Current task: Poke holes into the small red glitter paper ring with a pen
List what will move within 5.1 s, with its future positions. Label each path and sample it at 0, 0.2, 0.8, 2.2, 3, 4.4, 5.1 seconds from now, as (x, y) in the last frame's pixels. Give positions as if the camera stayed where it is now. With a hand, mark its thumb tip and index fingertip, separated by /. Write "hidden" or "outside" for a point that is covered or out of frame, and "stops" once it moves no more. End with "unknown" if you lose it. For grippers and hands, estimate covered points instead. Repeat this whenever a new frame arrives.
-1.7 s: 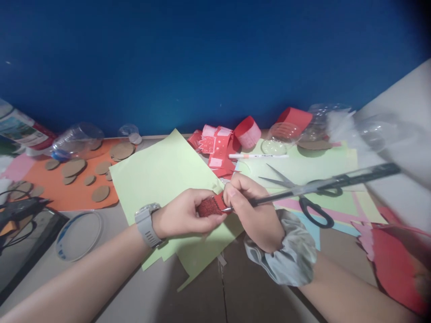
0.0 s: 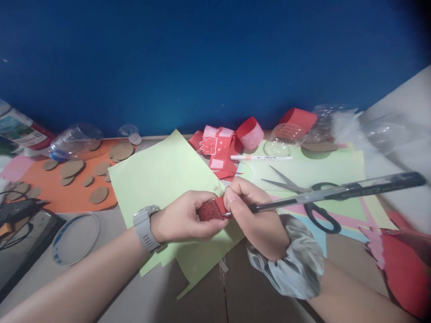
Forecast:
black and clear pen: (315, 196) (317, 195) (313, 191) (315, 194) (310, 193) (308, 191) (307, 187)

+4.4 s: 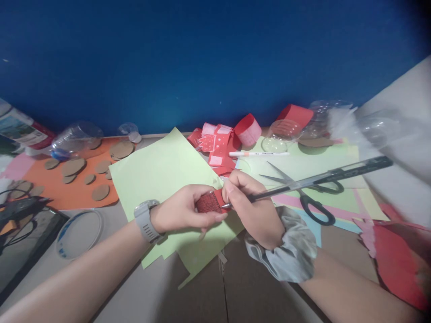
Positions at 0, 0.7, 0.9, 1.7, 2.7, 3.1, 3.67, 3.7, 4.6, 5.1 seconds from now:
black and clear pen: (302, 184) (301, 180) (301, 180) (299, 180) (300, 183) (319, 193) (301, 183) (301, 182) (305, 185) (307, 187)

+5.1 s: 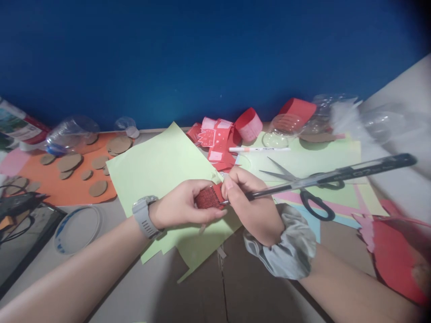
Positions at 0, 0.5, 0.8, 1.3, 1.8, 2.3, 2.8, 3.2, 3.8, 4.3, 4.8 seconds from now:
black and clear pen: (310, 181) (308, 181) (309, 182) (309, 180) (304, 174) (307, 176) (302, 174) (307, 175) (306, 176) (298, 174) (299, 174)

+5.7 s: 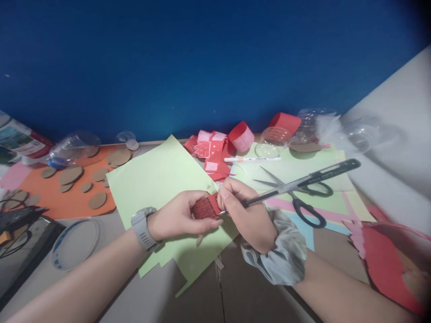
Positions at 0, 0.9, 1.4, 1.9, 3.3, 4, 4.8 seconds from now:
black and clear pen: (287, 188) (286, 186) (286, 187) (287, 185) (286, 184) (280, 182) (291, 186)
right hand: (221, 191)/(227, 206) (220, 193)/(227, 207) (220, 193)/(227, 207) (220, 192)/(227, 206) (220, 191)/(227, 206) (225, 181)/(232, 201) (222, 190)/(227, 207)

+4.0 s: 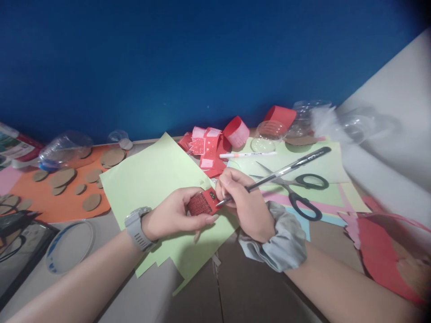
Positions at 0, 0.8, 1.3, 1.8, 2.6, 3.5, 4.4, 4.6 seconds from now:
black and clear pen: (273, 176) (284, 180) (286, 180) (284, 181) (302, 202) (309, 227) (304, 228) (301, 227)
small red glitter paper ring: (203, 203) (201, 204) (202, 203) (201, 204) (203, 197) (212, 192) (206, 192) (206, 192)
left hand: (218, 221)/(210, 213) (217, 224)/(208, 214) (217, 222)/(209, 213) (217, 222)/(209, 214) (217, 212)/(208, 207) (215, 206)/(217, 222) (216, 210)/(212, 217) (217, 211)/(210, 216)
right hand: (219, 178)/(227, 197) (216, 187)/(221, 204) (215, 188)/(223, 205) (215, 187)/(221, 204) (224, 183)/(228, 203) (229, 186)/(234, 203) (218, 192)/(226, 205) (219, 191)/(226, 205)

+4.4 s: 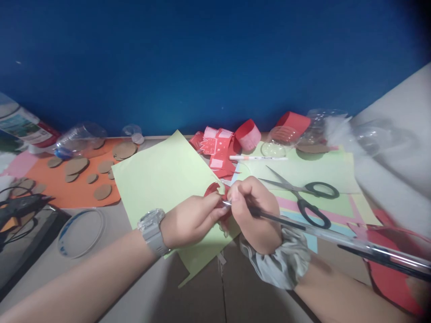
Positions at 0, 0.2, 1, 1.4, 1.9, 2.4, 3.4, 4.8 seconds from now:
black and clear pen: (320, 233) (317, 232) (313, 224) (313, 224) (313, 221) (324, 223) (318, 213) (310, 203)
small red glitter paper ring: (217, 191) (216, 191) (215, 191) (215, 191) (215, 191) (215, 190) (219, 201) (216, 218)
left hand: (226, 209)/(220, 216) (227, 210)/(218, 215) (227, 210)/(221, 217) (229, 209)/(222, 216) (227, 210)/(224, 219) (226, 210)/(224, 217) (228, 211)/(219, 225) (227, 213)/(218, 226)
right hand: (231, 192)/(237, 205) (231, 191)/(238, 205) (231, 188)/(237, 203) (230, 189)/(235, 203) (229, 189)/(235, 202) (229, 188)/(234, 202) (232, 183)/(234, 202) (227, 186)/(231, 203)

